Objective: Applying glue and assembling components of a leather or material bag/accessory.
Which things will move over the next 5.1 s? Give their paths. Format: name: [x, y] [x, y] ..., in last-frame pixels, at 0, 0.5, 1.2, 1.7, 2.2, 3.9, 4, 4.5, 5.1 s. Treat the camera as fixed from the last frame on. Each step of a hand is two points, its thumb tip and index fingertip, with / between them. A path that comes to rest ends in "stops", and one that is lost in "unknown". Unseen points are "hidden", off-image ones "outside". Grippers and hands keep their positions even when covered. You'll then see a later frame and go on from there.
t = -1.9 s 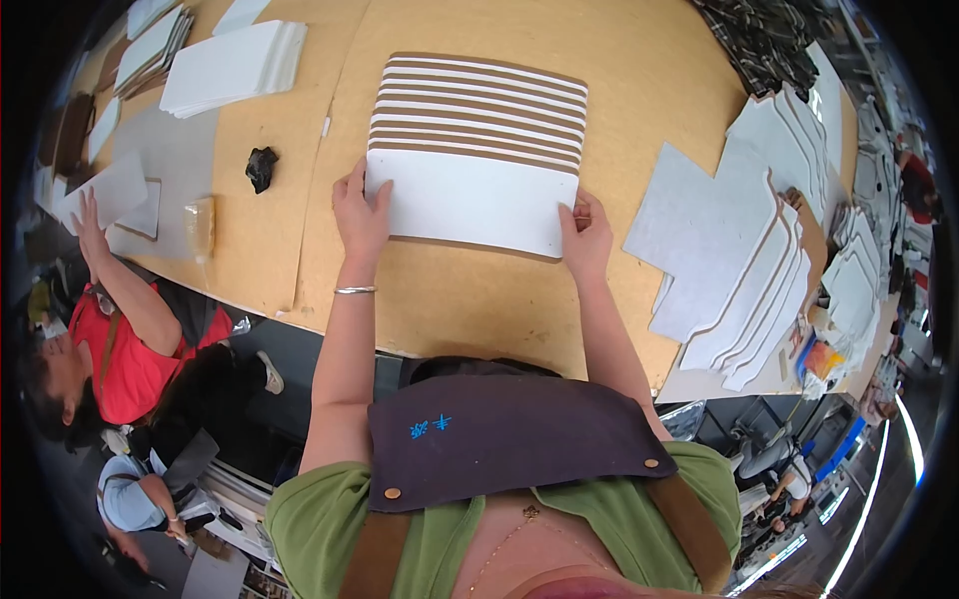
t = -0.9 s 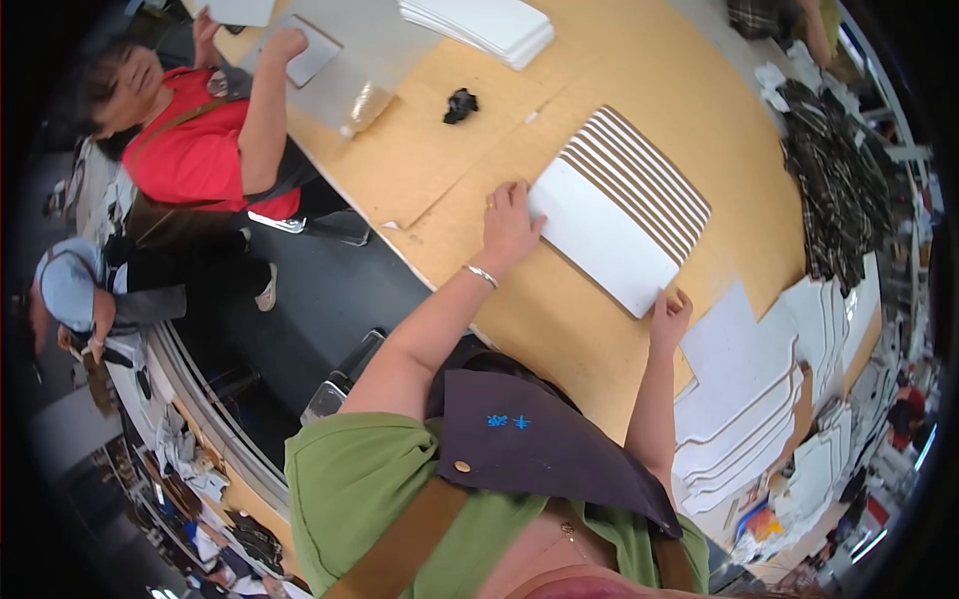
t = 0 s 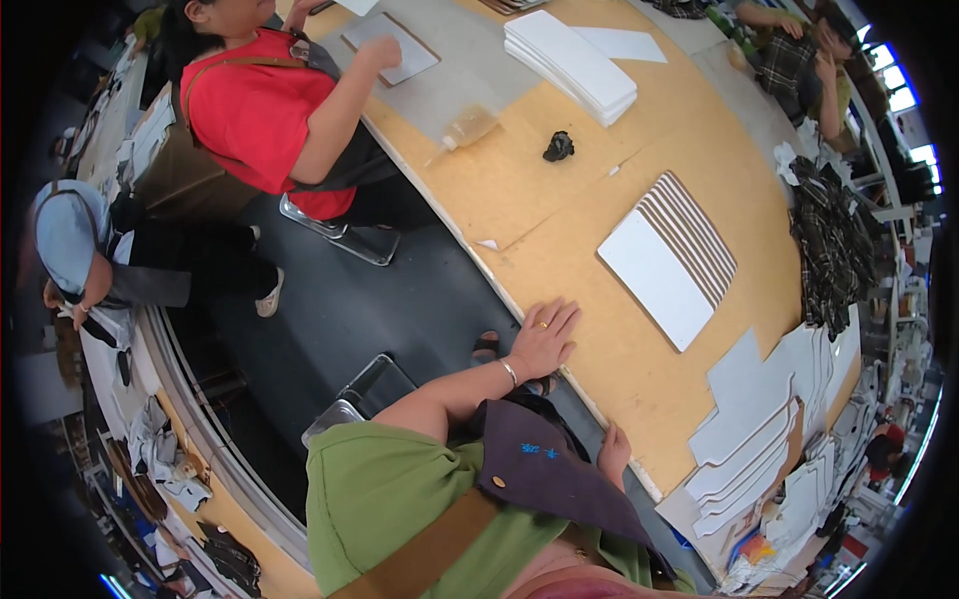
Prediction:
slim yellow-handled glue brush: hidden hidden hidden hidden hidden [753, 570] [755, 565] [763, 552] [762, 550]
left hand: [571, 345]/[578, 313] [572, 356]/[574, 322] [545, 389]/[569, 355] [583, 411]/[587, 385] [705, 536]/[698, 528] [744, 553]/[758, 537] [743, 548]/[755, 534] [748, 538]/[748, 534] [748, 536]/[747, 530]
right hand: [612, 425]/[605, 437] [595, 486]/[578, 499] [509, 534]/[501, 532] [573, 555]/[562, 557] [737, 561]/[732, 561] [751, 569]/[746, 573] [753, 556]/[748, 561] [761, 543]/[755, 546] [761, 540]/[762, 543]

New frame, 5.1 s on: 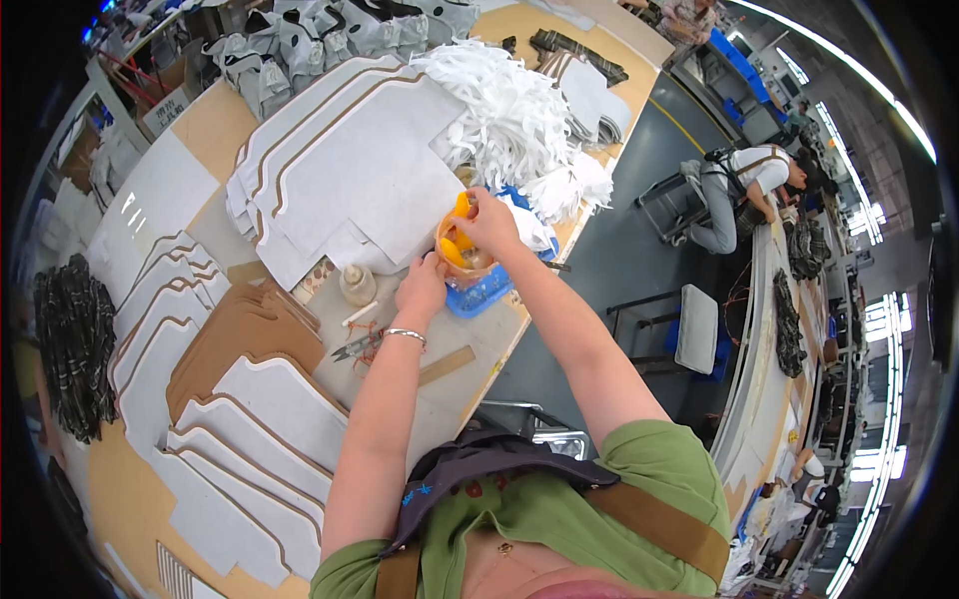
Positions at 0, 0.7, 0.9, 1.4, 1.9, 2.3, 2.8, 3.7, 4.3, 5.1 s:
wide yellow-handled glue brush: hidden [483, 215] [493, 214] [506, 225] [515, 238] [531, 248] [529, 242] [522, 250] [543, 255] [565, 251]
slim yellow-handled glue brush: [453, 253] [453, 253] [453, 253] [451, 234] [447, 224] stops
left hand: [443, 265]/[437, 264] [448, 261]/[444, 261] [448, 260]/[444, 261] [462, 239]/[452, 236] [449, 254]/[439, 254] [449, 257]/[442, 238] stops
right hand: [454, 218]/[469, 198] [465, 223]/[479, 211] [475, 221]/[488, 219] [504, 223]/[512, 221] [514, 237]/[516, 236] [527, 249]/[535, 247] [532, 246]/[542, 245] [524, 255]/[536, 254] [576, 244]/[564, 250] [586, 252]/[581, 260]

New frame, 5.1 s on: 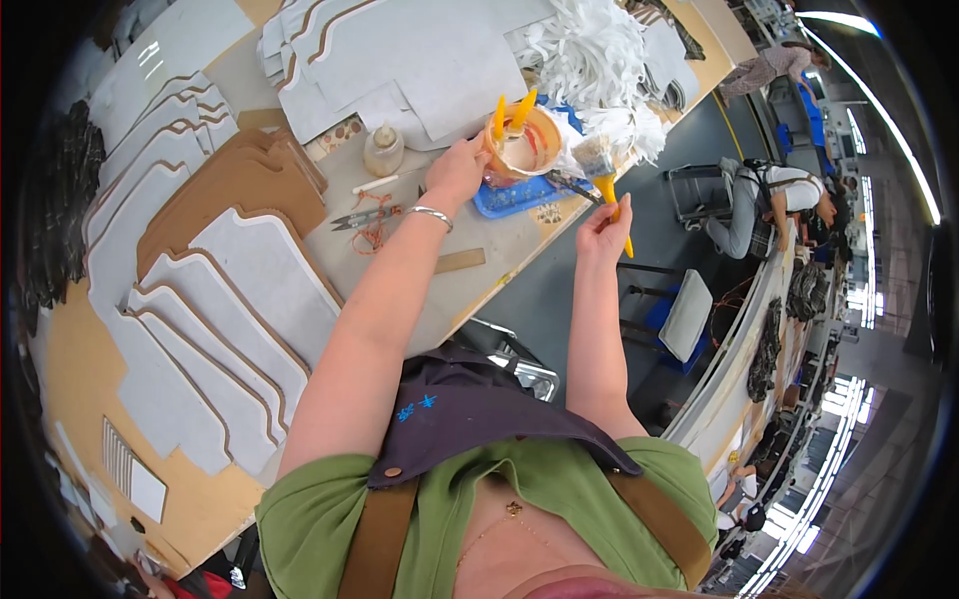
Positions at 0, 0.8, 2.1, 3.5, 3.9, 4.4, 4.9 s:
wide yellow-handled glue brush: [607, 189] [556, 216] [570, 205] [561, 213] [577, 213] [420, 273] [189, 419]
left hand: [488, 154]/[483, 134] [483, 153]/[483, 132] [482, 154]/[480, 133] [480, 150]/[480, 130] [479, 159]/[460, 136] [310, 457]/[304, 443] [221, 506]/[216, 498]
right hand: [628, 197]/[619, 203] [577, 216]/[574, 224] [590, 217]/[580, 213] [580, 208]/[577, 223] [590, 208]/[586, 215] [444, 272]/[431, 266] [188, 422]/[186, 411]

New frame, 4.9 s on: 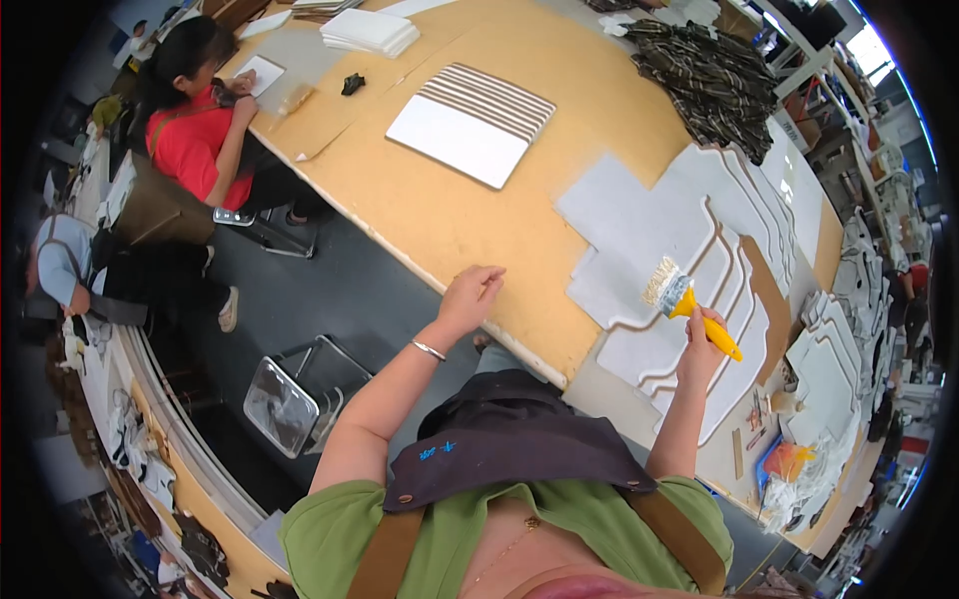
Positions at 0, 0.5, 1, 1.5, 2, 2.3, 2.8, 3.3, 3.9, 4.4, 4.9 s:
wide yellow-handled glue brush: [691, 308] [584, 141] [515, 108] [570, 100] [549, 120] [551, 125] [511, 121] [574, 93] [536, 80] [488, 70] [461, 62]
left hand: [498, 283]/[501, 273] [438, 144]/[439, 117] [458, 141]/[457, 113] stops
right hand: [695, 311]/[700, 309] [584, 141]/[593, 140] [511, 106]/[520, 107] [566, 103]/[570, 101] [542, 133]/[542, 127] [546, 136]/[547, 130] [523, 120]/[524, 113] [568, 95]/[570, 92] [526, 86]/[533, 84] [486, 73]/[489, 70] [456, 68]/[457, 64]

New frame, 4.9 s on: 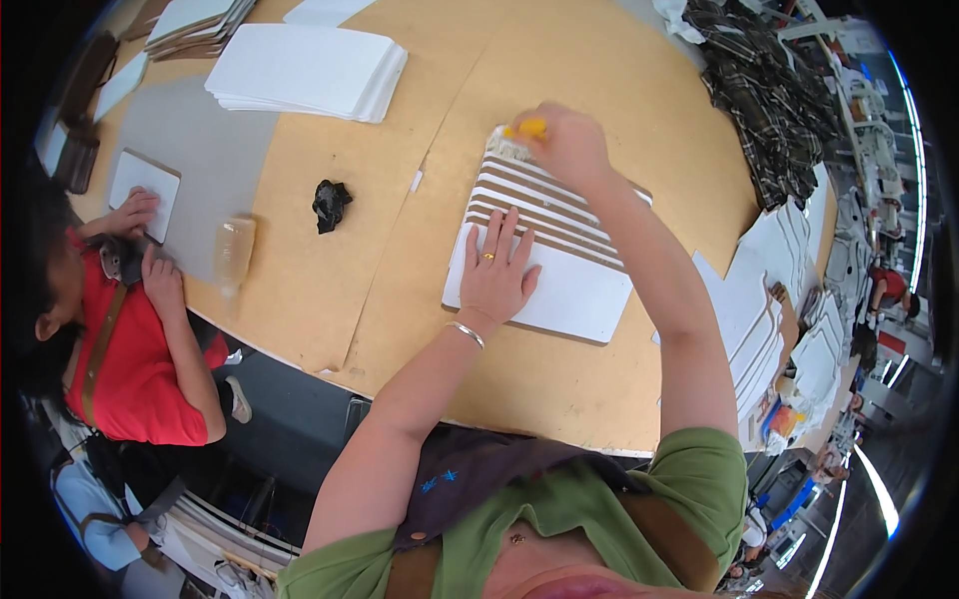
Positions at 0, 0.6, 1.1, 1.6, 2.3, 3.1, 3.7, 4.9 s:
wide yellow-handled glue brush: [521, 132] [599, 146] [596, 247] [640, 268] [625, 214] [522, 188] [488, 224] [613, 198]
left hand: [535, 269]/[528, 234] [535, 265]/[529, 228] [533, 265]/[528, 229] [528, 264]/[526, 229] [526, 265]/[522, 236] [527, 270]/[529, 247] [531, 273]/[530, 251] [525, 272]/[529, 254]
right hand: [516, 144]/[515, 136] [593, 152]/[596, 142] [617, 242]/[617, 236] [654, 270]/[654, 264] [632, 221]/[632, 214] [532, 198]/[526, 194] [504, 222]/[496, 216] [608, 211]/[606, 204]

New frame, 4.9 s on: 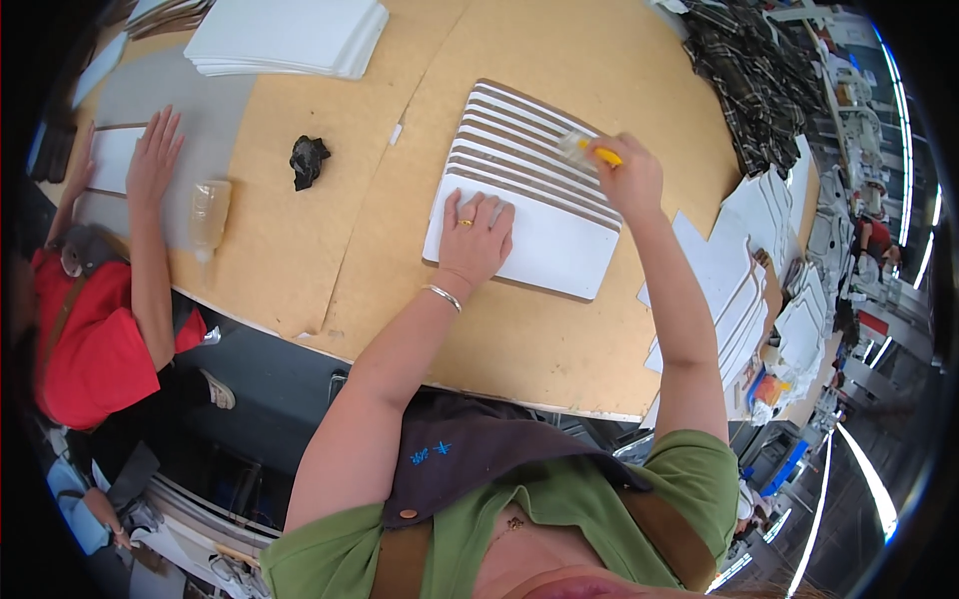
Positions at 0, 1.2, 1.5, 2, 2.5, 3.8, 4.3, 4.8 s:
wide yellow-handled glue brush: [592, 150] [493, 69] [525, 95] [617, 134] [552, 141] [626, 224] [573, 211] [619, 154]
right hand: [587, 163]/[585, 156] [497, 73]/[497, 64] [537, 102]/[536, 93] [618, 141]/[617, 132] [574, 127]/[575, 121] [635, 225]/[634, 221] [583, 224]/[576, 213] [620, 165]/[621, 161]

